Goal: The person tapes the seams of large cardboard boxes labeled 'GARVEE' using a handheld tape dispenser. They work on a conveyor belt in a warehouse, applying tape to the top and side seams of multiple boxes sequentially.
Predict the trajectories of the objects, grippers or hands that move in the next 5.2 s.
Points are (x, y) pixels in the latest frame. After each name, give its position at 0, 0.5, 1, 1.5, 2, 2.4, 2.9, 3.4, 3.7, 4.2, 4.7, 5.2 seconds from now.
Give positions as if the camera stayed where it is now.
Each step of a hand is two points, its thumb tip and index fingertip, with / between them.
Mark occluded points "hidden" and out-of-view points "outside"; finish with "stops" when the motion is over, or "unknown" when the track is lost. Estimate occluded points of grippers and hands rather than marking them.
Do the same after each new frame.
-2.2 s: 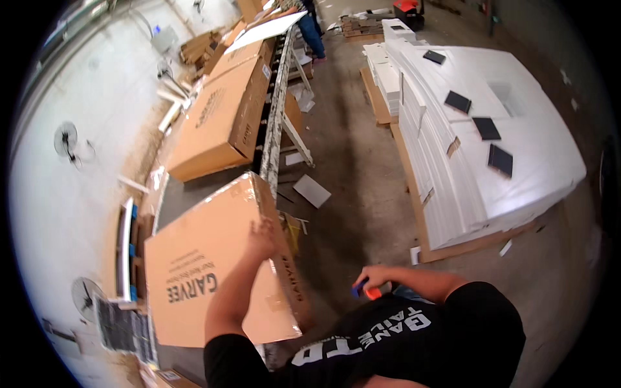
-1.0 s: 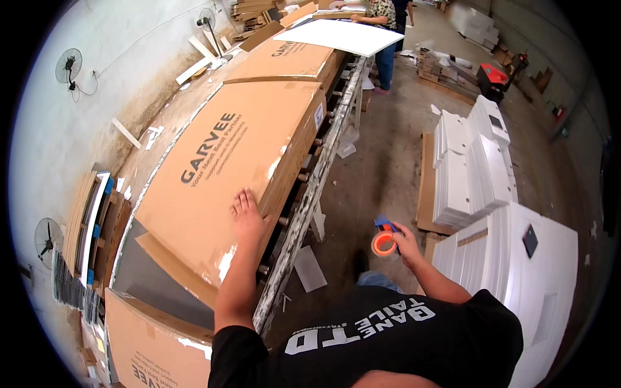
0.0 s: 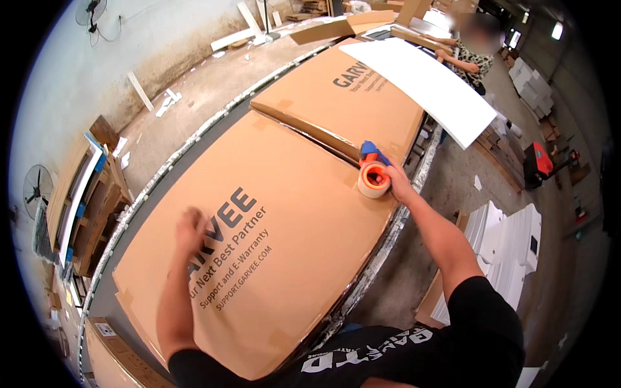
blue and orange tape dispenser: (374, 172) (381, 188) (427, 244) (420, 233) (465, 286) (463, 288) (451, 283) (436, 292) (432, 319) outside outside (365, 379)
large GARVEE cardboard box: (254, 238) (268, 230) (317, 285) (325, 325) (315, 334) (314, 340) (314, 338) (320, 341) (318, 349) (295, 377) (289, 387) outside
left hand: (209, 222)/(200, 215) (181, 185)/(170, 196) (198, 220)/(182, 228) (372, 362)/(370, 338) (368, 351)/(374, 329) (376, 344)/(375, 321) (395, 316)/(385, 294) (398, 315)/(389, 294) (386, 338)/(377, 317) (327, 386)/(307, 373) (336, 386)/(317, 384) outside
right hand: (383, 170)/(377, 155) (397, 187)/(383, 172) (438, 242)/(426, 225) (433, 232)/(424, 217) (470, 287)/(469, 267) (464, 294)/(458, 276) (452, 288)/(442, 271) (438, 296)/(432, 284) (430, 321)/(424, 310) outside/(364, 379) outside/(340, 378) (357, 382)/(355, 373)

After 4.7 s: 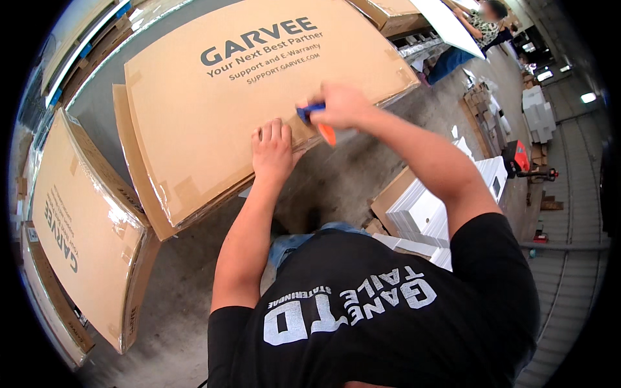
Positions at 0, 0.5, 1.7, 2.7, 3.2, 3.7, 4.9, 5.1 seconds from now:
blue and orange tape dispenser: (318, 120) (324, 193) (232, 230) (247, 247) (239, 231) (242, 186) (317, 132) (348, 115)
large GARVEE cardboard box: (260, 97) (253, 93) (185, 129) (205, 124) (205, 124) (205, 124) (293, 74) (298, 77)
left hand: (299, 151)/(283, 129) (266, 174)/(257, 137) (202, 211)/(177, 171) (205, 240)/(223, 256) (209, 229)/(223, 239) (186, 220)/(186, 234) (169, 213)/(174, 232) (191, 202)/(195, 220)
right hand: (317, 118)/(315, 103) (315, 193)/(314, 183) (228, 240)/(230, 222) (268, 264)/(247, 245) (278, 237)/(242, 239) (276, 195)/(245, 198) (324, 161)/(314, 155) (355, 141)/(346, 136)

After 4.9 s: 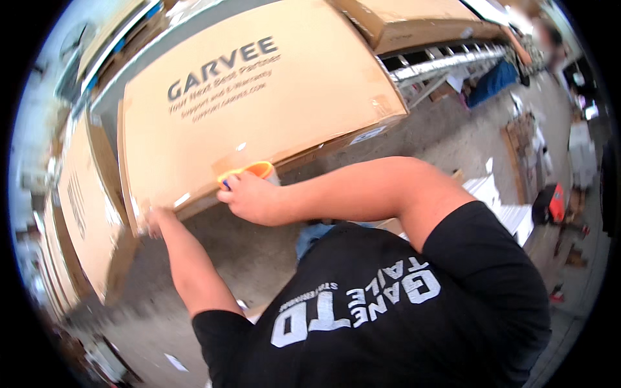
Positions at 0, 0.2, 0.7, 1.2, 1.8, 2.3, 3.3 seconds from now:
blue and orange tape dispenser: (248, 177) (288, 158) (385, 120) (414, 93) (383, 84) (391, 82) (384, 83)
large GARVEE cardboard box: (247, 107) (250, 112) (267, 90) (297, 76) (281, 74) (231, 93) (241, 74)
left hand: (146, 220)/(153, 233) (161, 216)/(167, 228) (212, 187)/(210, 193) (245, 168)/(237, 187) (381, 126)/(369, 98) (189, 197)/(173, 205) (310, 118)/(278, 95)
right hand: (247, 208)/(243, 200) (288, 190)/(282, 182) (394, 146)/(385, 139) (417, 111)/(410, 106) (393, 81)/(389, 75) (401, 91)/(387, 85) (388, 79)/(376, 69)

